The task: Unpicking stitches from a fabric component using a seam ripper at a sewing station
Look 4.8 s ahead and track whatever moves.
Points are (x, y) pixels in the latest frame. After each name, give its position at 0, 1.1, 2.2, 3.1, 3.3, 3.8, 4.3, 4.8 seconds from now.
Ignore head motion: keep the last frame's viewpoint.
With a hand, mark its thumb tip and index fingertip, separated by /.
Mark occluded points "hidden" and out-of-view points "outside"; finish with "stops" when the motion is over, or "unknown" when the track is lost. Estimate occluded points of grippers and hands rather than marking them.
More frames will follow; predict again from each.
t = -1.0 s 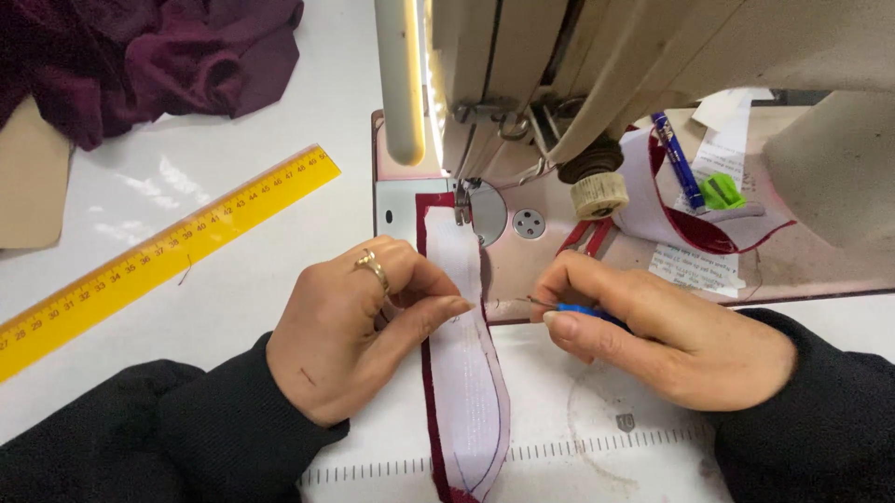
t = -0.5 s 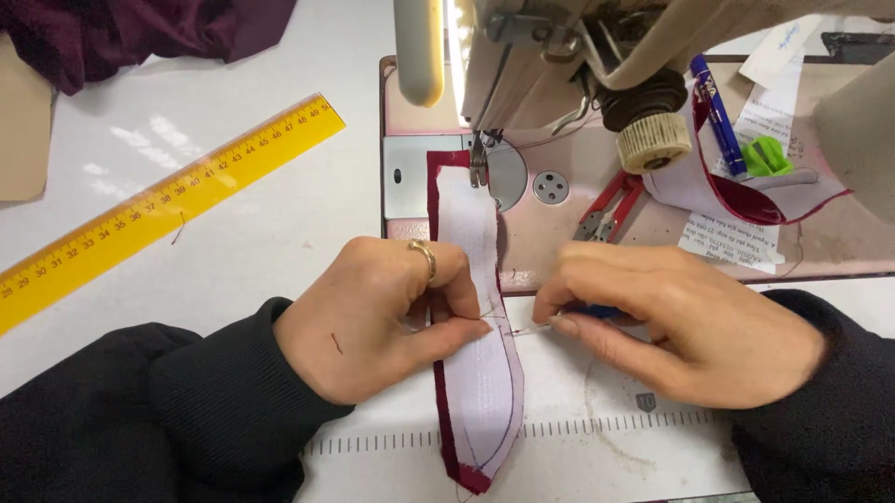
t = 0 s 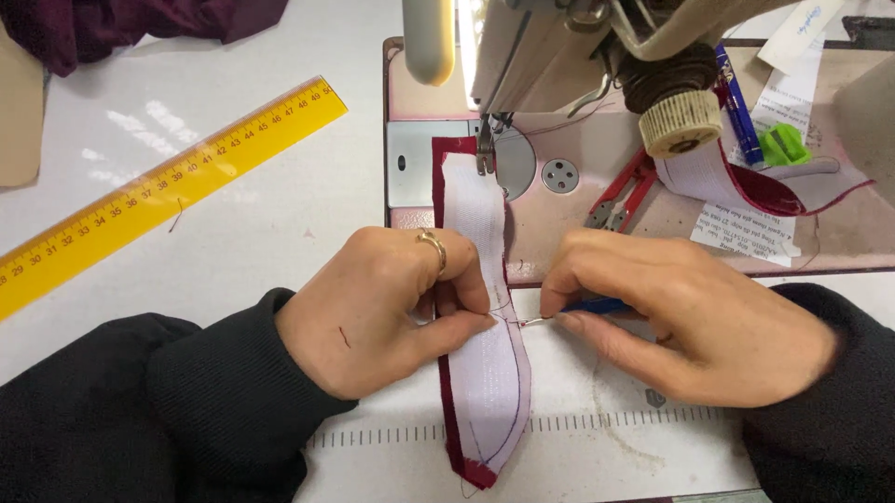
blue seam ripper: (585, 307) (589, 379) (580, 290) (579, 290) (579, 292) (613, 322) (614, 338) (590, 357)
left hand: (479, 325)/(471, 319) (486, 323)/(490, 317) (526, 346)/(506, 334) (519, 348)/(512, 364) (515, 367)/(506, 380) (498, 329)/(499, 326) (487, 315)/(487, 323) (480, 305)/(481, 310)
right hand: (566, 319)/(558, 322) (569, 392)/(545, 397) (577, 304)/(497, 274) (570, 304)/(495, 277) (570, 304)/(498, 280) (587, 338)/(574, 346) (598, 337)/(574, 318) (667, 208)/(601, 190)

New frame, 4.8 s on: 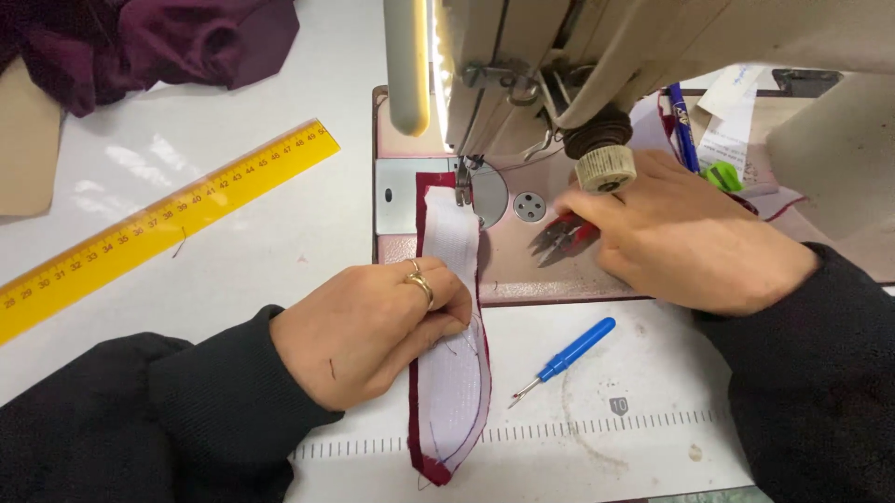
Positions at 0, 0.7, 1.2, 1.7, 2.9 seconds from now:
red thread snips: (571, 232) (531, 337) (511, 346) (563, 285) (607, 218)
left hand: (456, 321)/(457, 326) (469, 330)/(464, 335) (471, 331)/(468, 333) (458, 322)/(467, 321) (442, 341)/(467, 288)
right hand: (623, 235)/(566, 219) (529, 358)/(505, 324) (502, 363)/(515, 333) (549, 311)/(547, 278) (509, 325)/(502, 320)

